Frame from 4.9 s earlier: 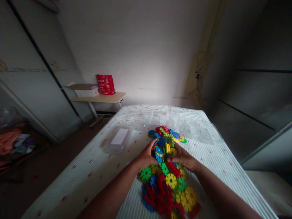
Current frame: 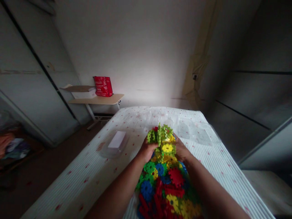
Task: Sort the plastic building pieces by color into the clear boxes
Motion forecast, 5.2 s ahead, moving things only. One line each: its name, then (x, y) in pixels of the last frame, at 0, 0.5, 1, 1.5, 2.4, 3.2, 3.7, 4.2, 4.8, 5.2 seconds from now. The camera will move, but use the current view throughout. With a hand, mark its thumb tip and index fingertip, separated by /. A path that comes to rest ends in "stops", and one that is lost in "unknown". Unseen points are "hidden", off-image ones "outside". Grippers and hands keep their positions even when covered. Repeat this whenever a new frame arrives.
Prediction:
pile of colorful plastic building pieces: (166, 170) (167, 171) (167, 171) (167, 173) (164, 176) (164, 173) (164, 174) (165, 173) (166, 179) (165, 181)
left hand: (160, 143)/(158, 133) (156, 144)/(154, 131) (161, 144)/(159, 133) (149, 137)/(162, 132) (143, 130)/(152, 135) (160, 131)/(156, 129) (161, 134)/(158, 132) (162, 132)/(159, 126) (151, 158)/(152, 146) (142, 163)/(143, 159)
right hand: (163, 146)/(163, 134) (170, 142)/(171, 136) (172, 139)/(172, 135) (170, 144)/(169, 134) (162, 151)/(159, 144) (167, 138)/(165, 132) (162, 144)/(159, 133) (162, 141)/(159, 122) (167, 161)/(161, 146) (164, 167)/(158, 157)

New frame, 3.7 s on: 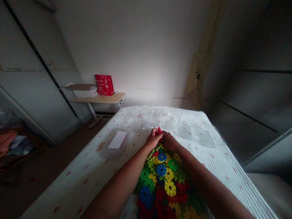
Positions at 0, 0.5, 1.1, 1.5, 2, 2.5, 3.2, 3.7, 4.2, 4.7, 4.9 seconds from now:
pile of colorful plastic building pieces: (165, 176) (166, 176) (168, 184) (167, 187) (168, 188) (167, 183) (173, 174) (171, 175) (170, 176) (173, 179) (171, 180)
left hand: (163, 134)/(159, 132) (164, 134)/(160, 127) (152, 161)/(154, 148) (143, 167)/(144, 162) (129, 194)/(135, 169) outside/(142, 184) (153, 189)/(157, 169) (156, 166)/(150, 148) (166, 165)/(159, 143) (167, 176)/(163, 150) (157, 184)/(152, 150)
right hand: (164, 145)/(160, 133) (164, 143)/(161, 123) (169, 165)/(163, 148) (166, 171)/(159, 160) outside/(183, 201) outside (199, 167)/(195, 156) (171, 151)/(173, 150) unknown

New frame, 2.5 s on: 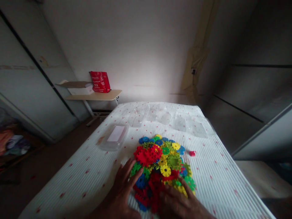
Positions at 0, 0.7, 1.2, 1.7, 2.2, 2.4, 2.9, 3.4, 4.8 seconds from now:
pile of colorful plastic building pieces: (162, 168) (167, 161) (167, 162) (164, 162) (167, 165) (165, 165) (160, 166) (162, 165) (163, 169)
left hand: outside/(140, 170) (150, 174)/(152, 156) (152, 155)/(147, 140) (161, 153)/(155, 135) (162, 163)/(159, 141) (153, 169)/(149, 141) (126, 160)/(133, 153) (146, 132)/(144, 131) unknown
right hand: outside/(159, 216) (190, 153)/(187, 145) (166, 142)/(168, 141) unknown

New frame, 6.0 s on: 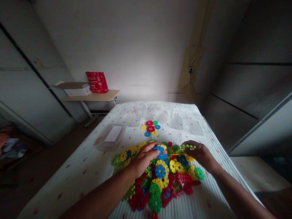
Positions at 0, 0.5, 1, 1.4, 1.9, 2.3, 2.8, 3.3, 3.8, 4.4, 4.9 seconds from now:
pile of colorful plastic building pieces: (162, 170) (158, 170) (157, 171) (156, 168) (158, 157) (161, 158) (160, 161) (156, 165) (158, 166) (162, 166) (164, 162)
left hand: (160, 151)/(164, 148) (149, 157)/(155, 154) (135, 170)/(144, 162) (147, 217)/(148, 175) (159, 181)/(162, 159) (143, 142)/(137, 137) (157, 145)/(154, 139) (161, 149)/(159, 134) (161, 154)/(163, 134) (164, 141)/(165, 142) (158, 124)/(153, 122)
right hand: (183, 150)/(182, 147) (185, 154)/(183, 144) (184, 186)/(179, 162) (167, 205)/(159, 181) (173, 171)/(166, 156) (203, 154)/(200, 143) (179, 151)/(172, 147) (161, 148)/(160, 142) (168, 147)/(166, 139) (182, 141)/(179, 135) (178, 139)/(174, 130)

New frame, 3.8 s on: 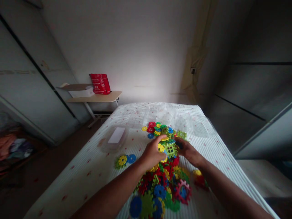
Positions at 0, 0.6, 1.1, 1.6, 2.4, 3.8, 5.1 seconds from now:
pile of colorful plastic building pieces: (162, 169) (166, 169) (167, 164) (167, 165) (168, 167) (163, 170) (162, 157)
left hand: (165, 157)/(167, 136) (167, 144)/(169, 144) (161, 125)/(156, 123) (166, 128)/(163, 130) (169, 135)/(167, 132) outside/(171, 206) (159, 178)/(173, 171)
right hand: (173, 150)/(169, 141) (186, 143)/(183, 137) (181, 141)/(177, 131) (169, 140)/(165, 135) (172, 148)/(166, 128) (188, 213)/(183, 177) (185, 179)/(187, 155)

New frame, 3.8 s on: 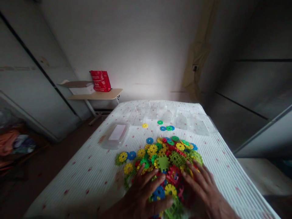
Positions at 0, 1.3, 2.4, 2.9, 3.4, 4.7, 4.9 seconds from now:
pile of colorful plastic building pieces: (163, 167) (162, 155) (161, 158) (162, 157) (161, 162) stops
left hand: outside/(171, 202) (159, 175)/(173, 168) (153, 130)/(154, 124) (158, 127)/(162, 123) (160, 130)/(163, 126) (162, 199)/(162, 167) (153, 182)/(164, 175)
right hand: (187, 208)/(183, 174) (185, 176)/(188, 153) (162, 130)/(164, 127) (162, 129)/(163, 128) (159, 133)/(161, 129) (166, 140)/(163, 139) (150, 136)/(149, 133)

